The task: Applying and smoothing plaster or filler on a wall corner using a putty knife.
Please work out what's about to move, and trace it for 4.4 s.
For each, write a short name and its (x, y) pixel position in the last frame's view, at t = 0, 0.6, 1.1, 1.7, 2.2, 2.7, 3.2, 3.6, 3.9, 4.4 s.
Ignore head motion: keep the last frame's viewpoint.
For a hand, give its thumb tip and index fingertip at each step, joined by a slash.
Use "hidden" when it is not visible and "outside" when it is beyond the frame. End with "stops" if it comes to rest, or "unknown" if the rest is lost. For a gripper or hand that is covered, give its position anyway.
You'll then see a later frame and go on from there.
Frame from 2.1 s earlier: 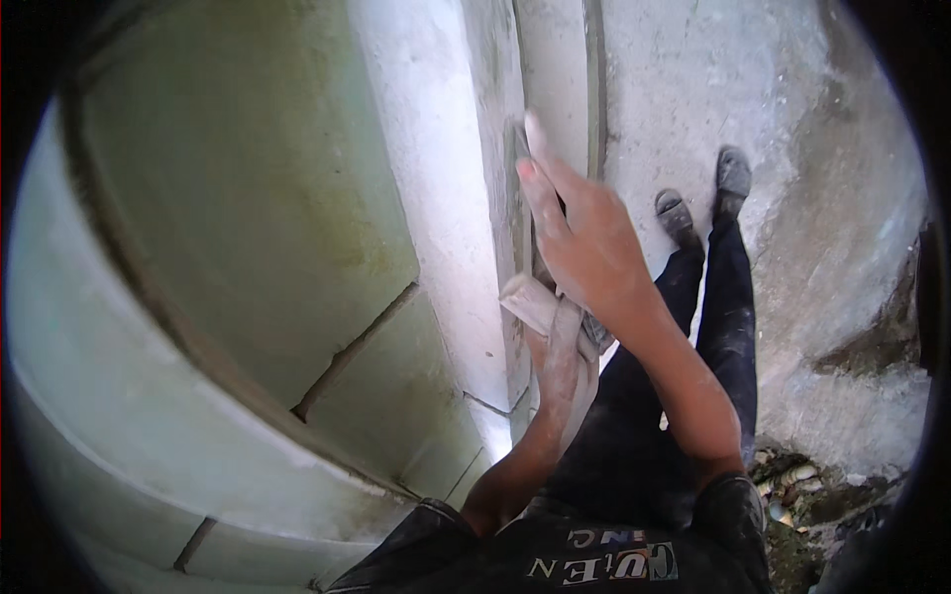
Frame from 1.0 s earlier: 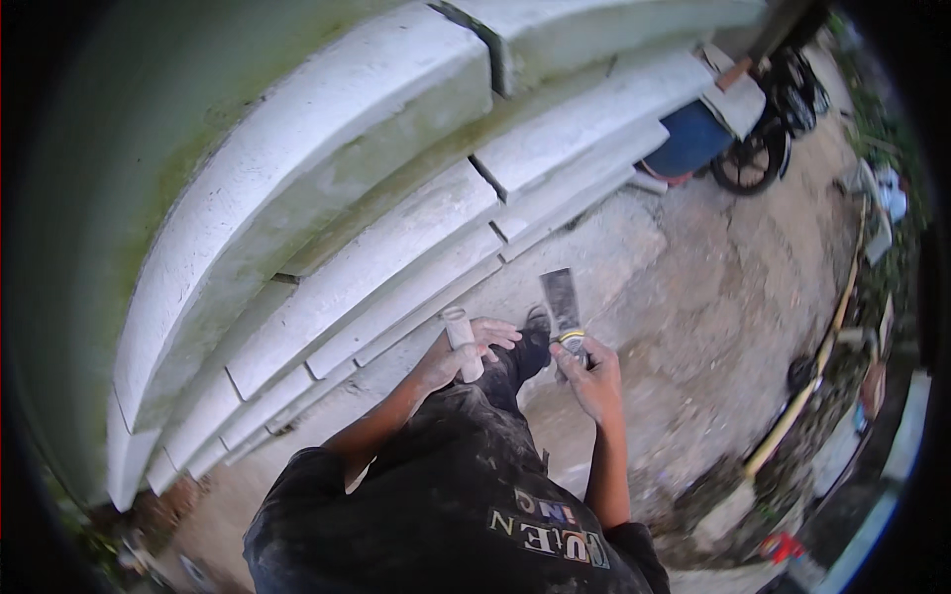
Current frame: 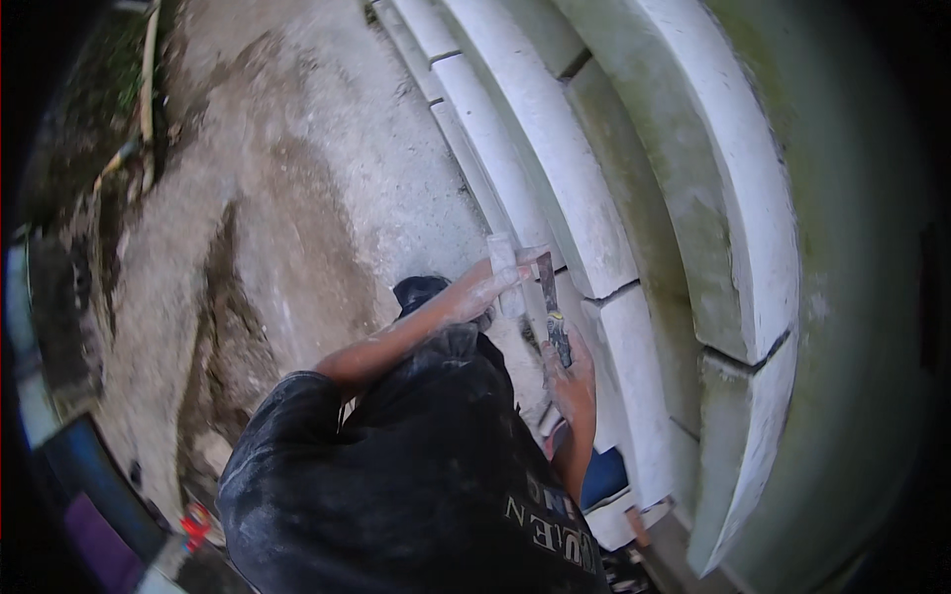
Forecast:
putty knife with black and yellow handle: (554, 312) (537, 327) (545, 315) (544, 311) (541, 308) (540, 316) (539, 314) (541, 302) stops
rolled white sandpaper: (505, 275) (512, 313) (525, 307) (527, 304) stops
left hand: (526, 275)/(542, 256) (512, 304)/(523, 287) (522, 298)/(537, 283) (524, 293)/(537, 277) stops
right hand: (546, 346)/(553, 324) (534, 335)/(534, 319) (546, 323)/(548, 304) (546, 323)/(547, 301) (539, 307)/(545, 298) (540, 310)/(544, 301) (537, 310)/(542, 300) (541, 315)/(545, 301) (542, 313)/(547, 302) (540, 305)/(545, 295)

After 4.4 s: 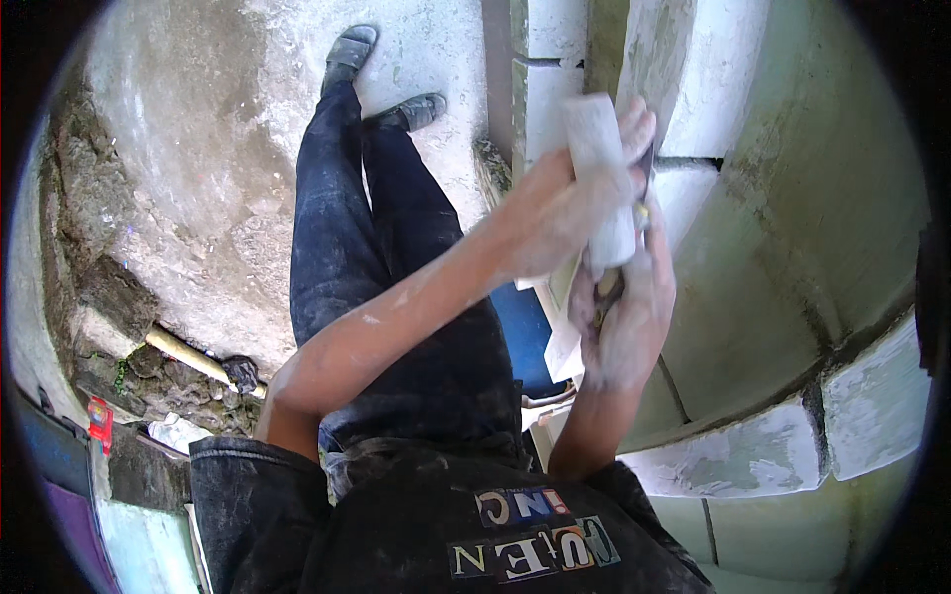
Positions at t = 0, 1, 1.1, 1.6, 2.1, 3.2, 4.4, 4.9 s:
putty knife with black and yellow handle: (636, 223) (614, 252) (607, 276) (605, 265) (608, 300) (593, 283) (601, 259) (597, 261)
rolled white sandpaper: (602, 181) (614, 153) (613, 176) (612, 163) (620, 207) (606, 188) (598, 192) (603, 172)
left hand: (631, 184)/(637, 132) (638, 161)/(638, 131) (643, 175)/(642, 139) (636, 171)/(635, 140) (641, 203)/(636, 199) (628, 202)/(631, 160) (624, 184)/(626, 141) (625, 183)/(627, 136)
right hand: (633, 227)/(630, 185) (629, 217)/(629, 175) (628, 230)/(633, 185) (620, 226)/(626, 185) (636, 253)/(630, 216) (619, 243)/(621, 199) (623, 236)/(618, 203) (619, 221)/(617, 187)

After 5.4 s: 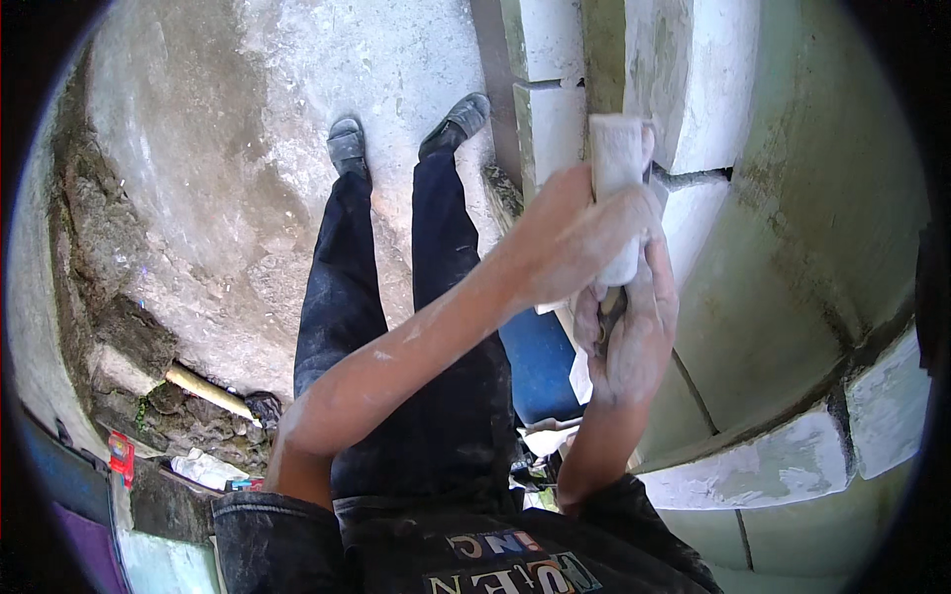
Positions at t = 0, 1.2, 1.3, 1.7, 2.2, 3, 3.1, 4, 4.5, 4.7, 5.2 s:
putty knife with black and yellow handle: (617, 291) (609, 310) (610, 304) (603, 299) (606, 294) (602, 306) (602, 294) (600, 289) (603, 293) (603, 270) (610, 270)
rolled white sandpaper: (617, 199) (617, 223) (621, 213) (614, 210) (617, 203) (611, 219) (606, 204) (609, 201) (618, 210) (611, 183) (614, 180)
left hand: (640, 196)/(638, 214) (635, 215)/(632, 223) (636, 216)/(634, 226) (635, 210)/(633, 229) (636, 209)/(633, 159) (635, 210)/(633, 178) (628, 203)/(626, 193) (632, 199)/(623, 180) (639, 200)/(630, 219) (637, 186)/(622, 204) (638, 193)/(628, 140)
right hand: (636, 247)/(624, 214) (635, 260)/(623, 229) (634, 260)/(623, 228) (630, 258)/(623, 227) (631, 251)/(620, 215) (626, 254)/(618, 225) (623, 249)/(614, 217) (623, 237)/(614, 207) (630, 241)/(617, 209) (628, 227)/(613, 196) (631, 213)/(614, 184)

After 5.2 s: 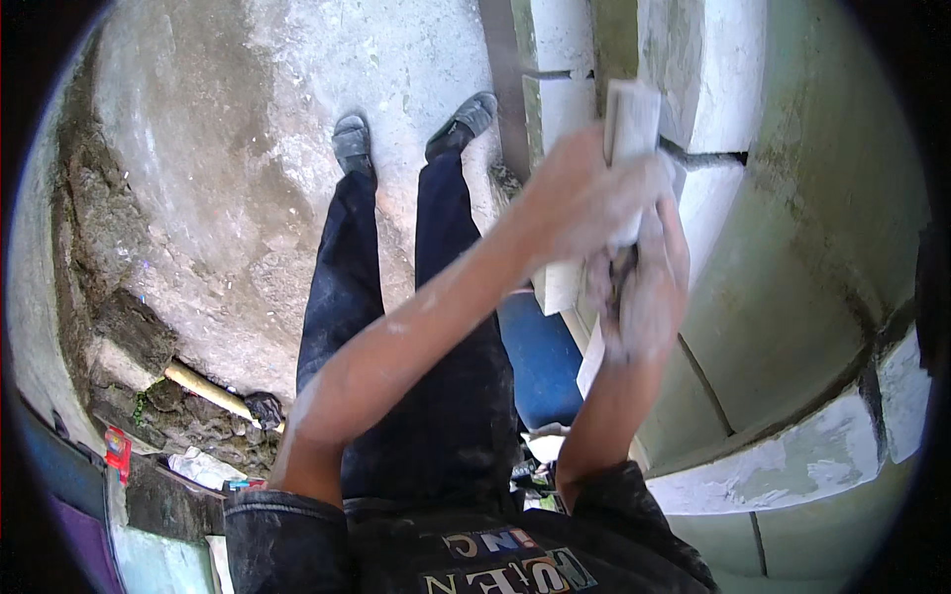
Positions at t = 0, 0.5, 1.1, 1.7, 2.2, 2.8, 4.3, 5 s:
putty knife with black and yellow handle: (626, 255) (624, 271) (628, 263) (598, 178) (649, 205) (650, 214) (649, 220) (648, 197)
rolled white sandpaper: (629, 162) (636, 180) (637, 184) (445, 151) (569, 136) (620, 185) (630, 176) (626, 164)
left hand: (656, 171)/(641, 123) (664, 190)/(648, 182) (664, 197)/(651, 180) (495, 140)/(483, 137) (589, 149)/(617, 73) (635, 196)/(655, 121) (647, 182)/(660, 112) (637, 164)/(658, 93)
right hand: (648, 194)/(628, 168) (648, 219)/(633, 191) (647, 218)/(633, 188) (581, 214)/(581, 177) (646, 226)/(640, 183) (660, 223)/(640, 187) (661, 219)/(638, 188) (651, 202)/(638, 165)

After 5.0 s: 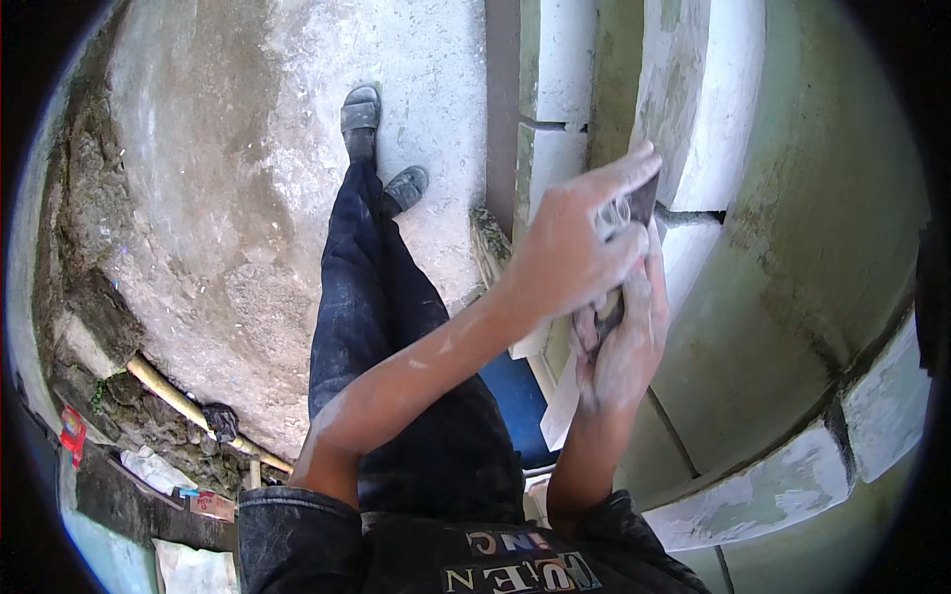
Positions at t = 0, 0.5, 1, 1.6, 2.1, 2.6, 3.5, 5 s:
putty knife with black and yellow handle: (630, 249) (643, 215) (649, 192) (645, 194) (638, 234) (645, 265) (678, 306) (684, 303)
rolled white sandpaper: (612, 217) (620, 182) (627, 143) (630, 134) (621, 195) (585, 204) (649, 203) (666, 93)
left hand: (623, 217)/(650, 151) (635, 190)/(668, 124) (641, 169)/(672, 107) (640, 163)/(664, 107) (634, 191)/(666, 131) (609, 215)/(635, 164) (671, 203)/(641, 112) (678, 68)/outside
right hand: (633, 254)/(623, 219) (651, 221)/(639, 190) (661, 192)/(643, 171) (660, 204)/(643, 179) (653, 223)/(636, 196) (626, 283)/(652, 253) (658, 310)/(687, 301) (665, 306)/(691, 297)

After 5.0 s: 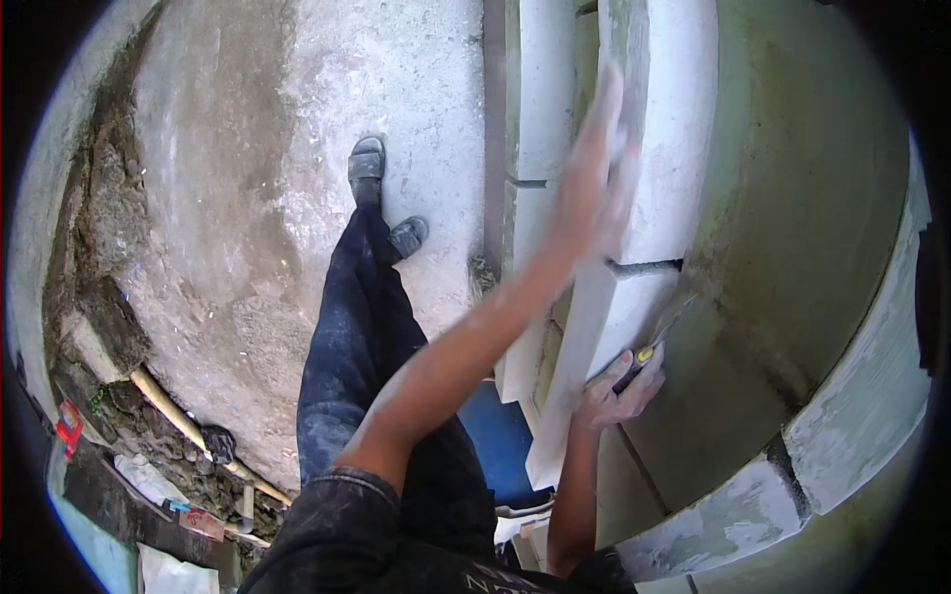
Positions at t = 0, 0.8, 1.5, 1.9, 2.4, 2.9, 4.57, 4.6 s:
putty knife with black and yellow handle: (648, 349) (475, 204) hidden hidden hidden (626, 25) (672, 2) (673, 3)
rolled white sandpaper: (617, 151) (339, 247) hidden hidden outside (553, 102) (601, 63) (603, 79)
left hand: (627, 126)/(607, 58) (365, 176)/(398, 100) unknown
right hand: (627, 352)/(655, 342) (429, 240)/(481, 184) unknown

